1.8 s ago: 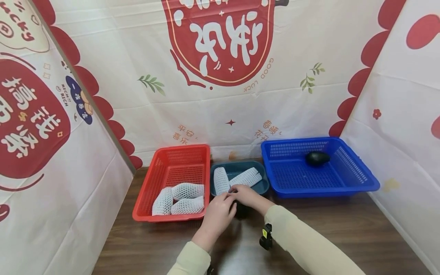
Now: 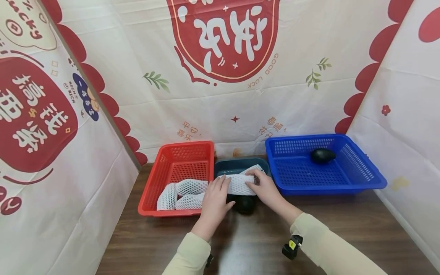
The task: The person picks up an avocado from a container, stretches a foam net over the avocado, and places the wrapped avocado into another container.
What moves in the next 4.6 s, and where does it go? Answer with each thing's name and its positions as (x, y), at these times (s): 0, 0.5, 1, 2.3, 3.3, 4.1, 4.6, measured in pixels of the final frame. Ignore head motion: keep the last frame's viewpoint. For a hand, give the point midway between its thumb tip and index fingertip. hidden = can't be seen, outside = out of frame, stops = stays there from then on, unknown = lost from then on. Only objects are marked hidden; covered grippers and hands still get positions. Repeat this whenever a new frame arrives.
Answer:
white foam net sleeve: (239, 184) (241, 193) (241, 195) (231, 196) (225, 192) (228, 192) (232, 191)
dark green avocado: (244, 204) (244, 204) (244, 204) (248, 205) (257, 186) (252, 187) (246, 188)
left hand: (239, 190) (245, 192) (245, 193) (235, 193) (227, 191) (229, 189) (232, 190)
right hand: (253, 179) (252, 184) (259, 179) (255, 201) (269, 182) (265, 180) (257, 183)

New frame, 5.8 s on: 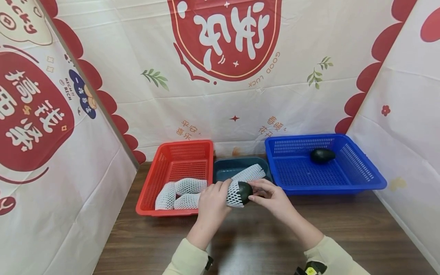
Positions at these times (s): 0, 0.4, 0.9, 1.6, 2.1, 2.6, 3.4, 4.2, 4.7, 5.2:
white foam net sleeve: (232, 194) (234, 196) (236, 195) (240, 197) (243, 197) (245, 197) (251, 183) (248, 181) stops
dark green avocado: (241, 192) (239, 195) (238, 195) (240, 197) (243, 197) (245, 197) (252, 184) (248, 183) stops
left hand: (241, 190) (245, 191) (249, 190) (252, 195) (253, 195) (256, 195) (250, 188) (248, 184) stops
right hand: (255, 190) (252, 192) (251, 193) (252, 197) (249, 194) (251, 195) (264, 183) stops

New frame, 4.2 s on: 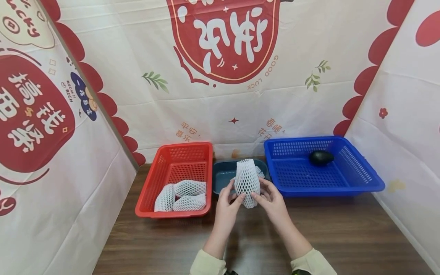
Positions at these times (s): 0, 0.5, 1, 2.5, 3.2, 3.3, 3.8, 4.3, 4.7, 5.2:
white foam net sleeve: (247, 183) (245, 184) (245, 184) (239, 183) (221, 181) (218, 182) (198, 175) (178, 167) (171, 166) (171, 168)
dark green avocado: (247, 185) (245, 187) (245, 186) (239, 185) (221, 184) (219, 185) (198, 177) (177, 170) (170, 169) (170, 171)
left hand: (247, 186) (243, 186) (245, 188) (235, 184) (230, 181) (228, 181) (205, 173) (187, 167) (179, 166) (177, 169)
right hand: (261, 185) (261, 187) (263, 187) (257, 186) (234, 202) (232, 207) (212, 218) (209, 214) stops

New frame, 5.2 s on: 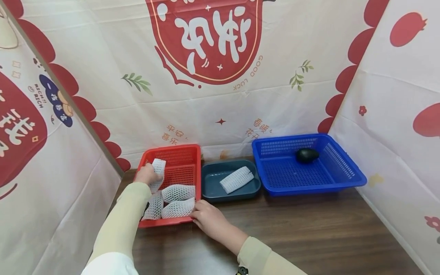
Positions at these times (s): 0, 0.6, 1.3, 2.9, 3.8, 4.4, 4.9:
white foam net sleeve: (157, 173) (159, 178) (159, 182) (159, 182) (155, 184) stops
dark green avocado: (157, 176) (158, 181) (159, 184) (159, 185) (155, 186) stops
left hand: (164, 174) (165, 178) (168, 186) (166, 185) (167, 175) (191, 177) (223, 180)
right hand: (197, 218) (197, 218) (197, 218) (196, 218) (210, 202) (236, 184) (255, 175)

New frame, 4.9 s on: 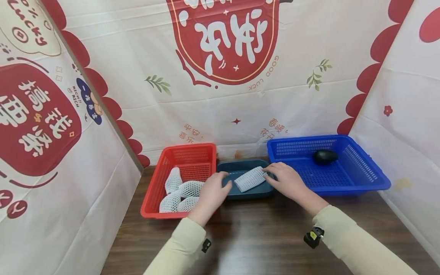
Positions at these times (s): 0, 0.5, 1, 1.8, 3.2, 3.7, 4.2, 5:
dark green avocado: (324, 157) (324, 157) (324, 157) hidden hidden (316, 164) (314, 167) (311, 171)
left hand: (238, 178) (267, 180) (292, 188) (305, 192) stops
right hand: (270, 174) (292, 170) (304, 166) (314, 161) unknown

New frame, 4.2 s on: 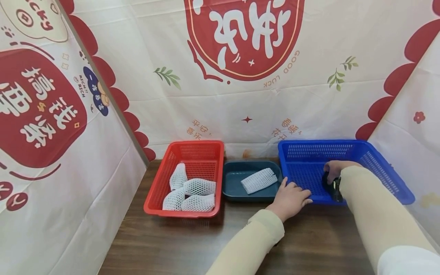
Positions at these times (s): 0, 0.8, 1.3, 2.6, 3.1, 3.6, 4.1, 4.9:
dark green avocado: (329, 173) (326, 178) (322, 175) (279, 194) (265, 203) (259, 211) stops
left hand: (319, 199) (319, 199) (316, 193) (276, 195) (260, 201) (255, 211) (252, 210) (251, 209)

